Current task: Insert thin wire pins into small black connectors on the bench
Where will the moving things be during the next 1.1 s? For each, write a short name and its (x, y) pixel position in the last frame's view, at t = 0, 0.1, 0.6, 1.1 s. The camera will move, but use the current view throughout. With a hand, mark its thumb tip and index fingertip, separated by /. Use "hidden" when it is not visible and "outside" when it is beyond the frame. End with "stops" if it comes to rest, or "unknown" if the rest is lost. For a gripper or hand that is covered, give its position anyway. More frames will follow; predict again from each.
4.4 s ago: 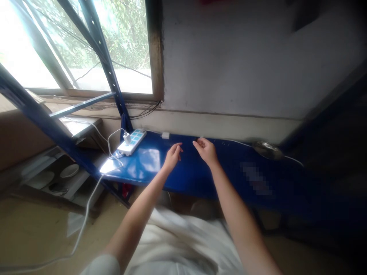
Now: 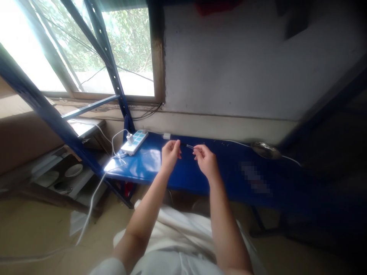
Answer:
left hand: (180, 141)/(180, 147) (180, 141)/(179, 147) (186, 143)/(186, 145) (183, 150)/(183, 149)

